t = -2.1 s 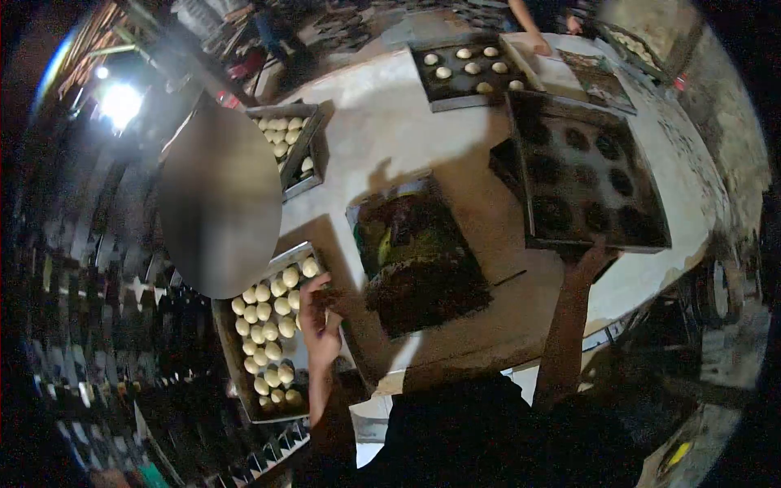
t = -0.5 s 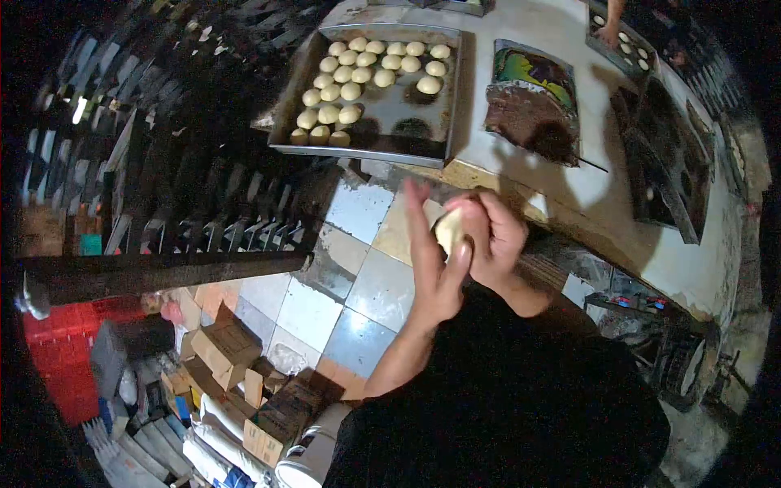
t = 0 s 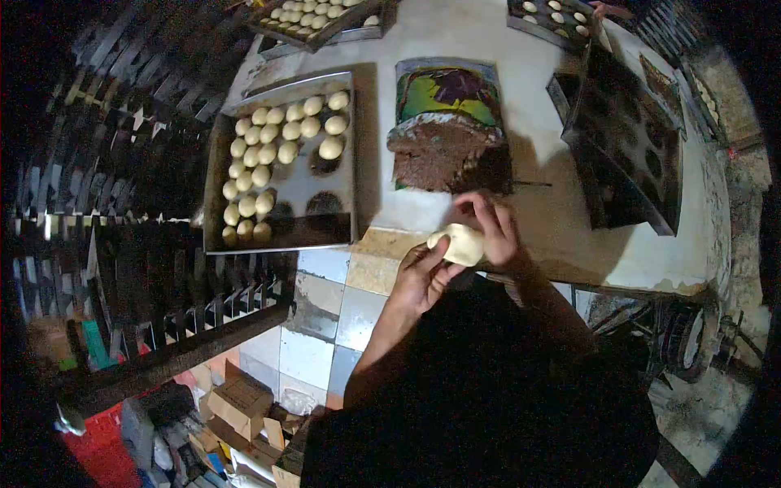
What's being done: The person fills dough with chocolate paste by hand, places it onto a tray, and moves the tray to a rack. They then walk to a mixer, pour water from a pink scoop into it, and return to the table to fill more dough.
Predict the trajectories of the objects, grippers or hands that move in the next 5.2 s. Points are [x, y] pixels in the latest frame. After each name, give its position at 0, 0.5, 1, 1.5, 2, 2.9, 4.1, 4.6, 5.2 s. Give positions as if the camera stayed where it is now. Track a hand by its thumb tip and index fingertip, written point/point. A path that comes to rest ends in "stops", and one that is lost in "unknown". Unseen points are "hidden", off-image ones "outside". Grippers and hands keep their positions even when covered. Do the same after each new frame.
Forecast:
metal fork: [525, 183] [496, 185] [485, 186] [510, 188] [525, 182] stops
dough ball: [459, 244] [376, 238] [428, 212] [442, 184] [357, 265] [398, 335] hidden [585, 125] [590, 125]
left hand: [440, 238]/[453, 233] [376, 225]/[379, 215] [422, 193]/[428, 190] [433, 167]/[447, 161] [356, 323]/[328, 251] [403, 380]/[386, 330] [597, 209]/[590, 187] [480, 182]/[471, 171] [338, 157]/[325, 145]
right hand: [483, 200]/[467, 200] [520, 195]/[507, 179] [510, 184]/[500, 182] [526, 191]/[518, 168] [375, 300]/[375, 279] [415, 383]/[404, 358] [627, 178]/[619, 160] [593, 133]/[591, 114] [475, 172]/[475, 154]

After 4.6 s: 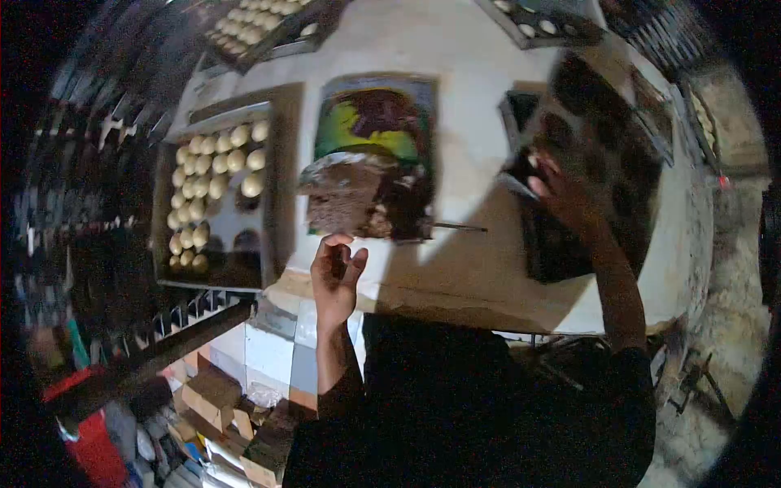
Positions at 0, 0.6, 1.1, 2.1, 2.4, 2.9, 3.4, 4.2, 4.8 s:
metal fork: [451, 226] [451, 226] [451, 226] [451, 226] [432, 215] [400, 228] [421, 222] [451, 228] [451, 228]
dough ball: [251, 185] [245, 195] [347, 282] [314, 355] [289, 316] [358, 244] [344, 244] [247, 424] [339, 425]
left hand: [366, 253]/[354, 242] [249, 206]/[237, 194] [358, 299]/[340, 261] [286, 359]/[303, 351] [265, 324]/[280, 302] [335, 246]/[349, 235] [317, 252]/[334, 232] [269, 427]/[242, 426] [361, 461]/[324, 412]
right hand: [536, 179]/[541, 151] [342, 258]/[345, 236] [362, 320]/[348, 278] [449, 238]/[446, 214] [437, 241]/[431, 223] [414, 239]/[414, 239] [425, 239]/[421, 227] [260, 446]/[249, 431] [371, 442]/[367, 449]

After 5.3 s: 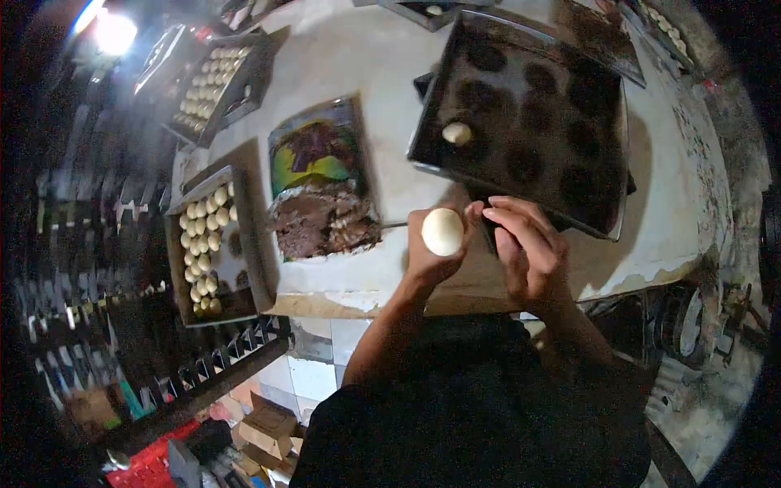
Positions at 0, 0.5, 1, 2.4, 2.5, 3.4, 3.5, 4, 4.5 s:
metal fork: [390, 226] [390, 226] [390, 226] [390, 226] [390, 226] [390, 226] [384, 227] [353, 238] [349, 242]
dough ball: [442, 232] [533, 97] hidden [535, 109] stops
dough ball: [211, 283] [211, 283] [211, 283] [356, 258] [335, 276] [369, 307] [362, 301] [310, 301] [345, 253]
left hand: [478, 230]/[467, 226] [511, 216]/[507, 181] [311, 268]/[300, 261] [313, 328]/[290, 303] [294, 356]/[270, 332] [311, 344]/[326, 337] [304, 333]/[321, 323] [265, 315]/[269, 296] [291, 264]/[306, 247]
right hand: [493, 237]/[484, 216] [530, 110]/[529, 97] [517, 112]/[517, 87] [332, 319]/[316, 309] [317, 356]/[297, 356] [343, 287]/[340, 276] [385, 241]/[374, 227] [361, 246]/[348, 238] [369, 241]/[352, 234]

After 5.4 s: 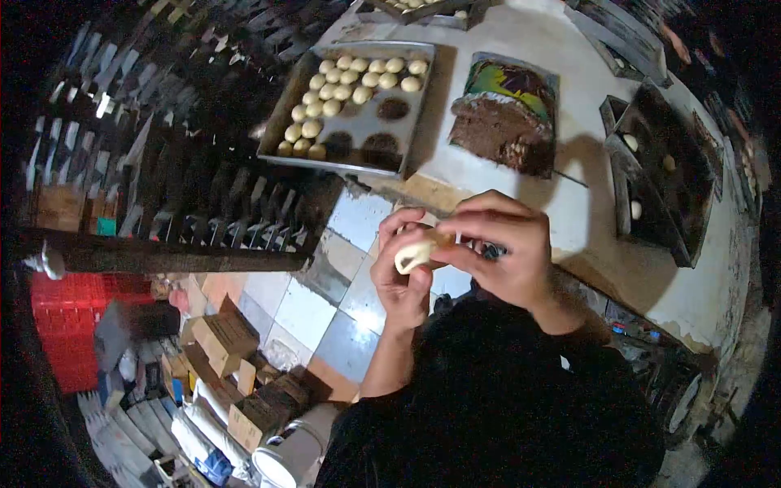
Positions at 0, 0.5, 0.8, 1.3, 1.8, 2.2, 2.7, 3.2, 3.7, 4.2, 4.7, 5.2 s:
metal fork: [566, 178] [566, 178] [566, 178] [566, 178] [566, 178] [566, 178] [566, 178] [566, 178] [566, 178] [566, 178] [528, 160] [519, 160]
dough ball: [416, 254] [423, 307] [561, 264] [632, 207] [665, 185] [655, 177] stops
dough ball: [317, 151] [317, 151] [317, 151] [317, 151] [311, 150] [307, 149] [302, 148] [567, 157] [602, 200] [478, 265] [428, 190] [504, 158]
left hand: [427, 273]/[420, 226] [432, 336]/[428, 285] [588, 295]/[580, 259] [667, 208]/[660, 207] [662, 214]/[658, 197] [569, 195]/[561, 182] [317, 153]/[303, 149] [580, 178]/[559, 121] [626, 202]/[610, 175] [467, 260]/[483, 252] [422, 189]/[430, 180] [487, 142]/[494, 141]
right hand: [447, 252]/[443, 224] [439, 330]/[439, 312] [592, 286]/[602, 268] [674, 218]/[675, 207] [671, 186]/[670, 174] [661, 190]/[658, 165] [634, 165]/[633, 157] [569, 168]/[566, 147] [615, 185]/[610, 180] [514, 202]/[508, 199] [544, 176]/[533, 164] [542, 154]/[534, 152]

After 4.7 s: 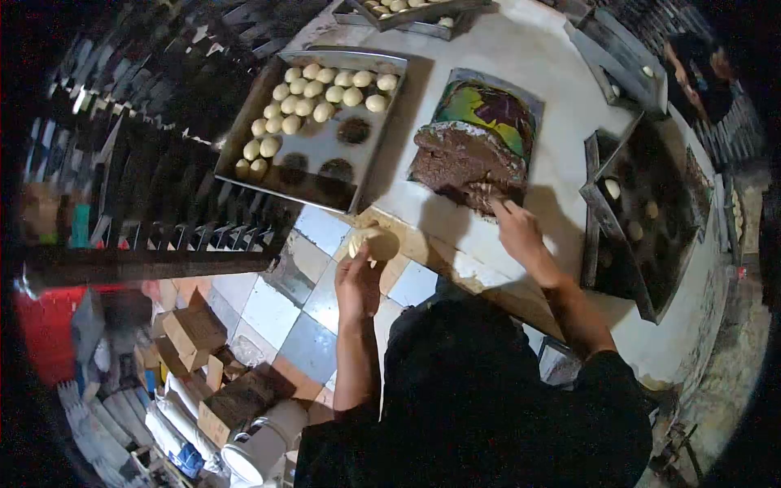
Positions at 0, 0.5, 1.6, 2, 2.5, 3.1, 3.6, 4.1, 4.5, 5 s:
metal fork: [493, 201] [481, 205] [532, 222] stops
dough ball: [372, 244] [465, 202] [329, 360] [323, 368] [604, 303] [626, 200] [628, 171] stops
dough ball: [269, 146] [269, 146] [269, 146] [269, 146] [269, 146] [269, 146] [269, 146] [269, 146] [269, 146] [389, 172]
left hand: [362, 249]/[374, 236] [443, 191]/[454, 186] [341, 373]/[326, 349] [339, 402]/[315, 352] [640, 329]/[633, 255] [617, 235]/[622, 224] [574, 220]/[569, 202] [392, 210]/[386, 198] [304, 169]/[296, 164] [319, 130]/[305, 119]
right hand: [506, 224]/[496, 209] [505, 206]/[497, 202] [330, 379]/[332, 351] [337, 386]/[331, 373] [620, 326]/[629, 315] [648, 253]/[656, 232] [626, 178]/[633, 161] [619, 168]/[622, 152] [623, 227]/[629, 219] [614, 242]/[615, 238]

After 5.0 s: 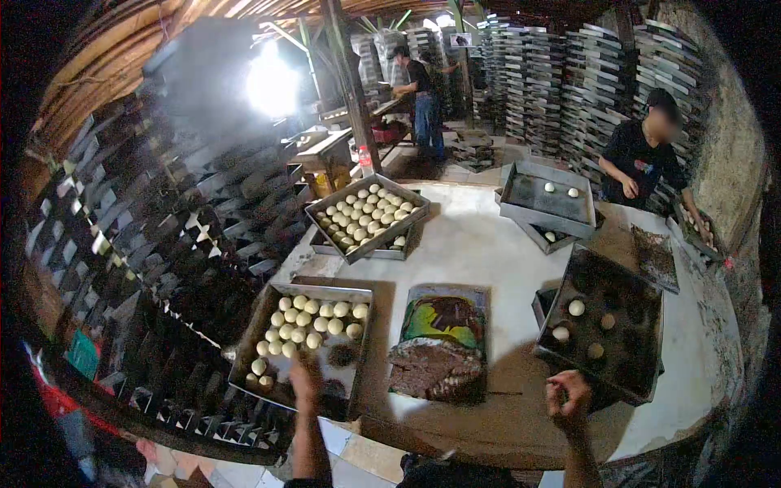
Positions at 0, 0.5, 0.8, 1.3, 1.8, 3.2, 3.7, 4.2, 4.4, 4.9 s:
metal fork: [500, 393] [500, 393] [500, 393] [500, 393] [500, 393] [487, 401] [465, 385] [461, 392] [462, 398] [510, 394]
dough ball: [372, 387] [500, 391] [477, 408] outside [348, 478] [383, 450] [390, 443] [411, 421] [436, 410] [428, 401]
left hand: [312, 359]/[300, 350] [512, 397]/[506, 379] [487, 439]/[478, 422] outside outside [377, 432]/[381, 420] [390, 429]/[389, 418] [406, 408]/[410, 398] [423, 398]/[435, 389] [415, 402]/[426, 387]
right hand: [551, 385]/[552, 381] [534, 407]/[531, 381] [503, 437]/[500, 420] outside outside [498, 401]/[494, 386] [489, 395]/[478, 383] [479, 399]/[473, 396] [487, 401]/[476, 395] [458, 397]/[453, 394]

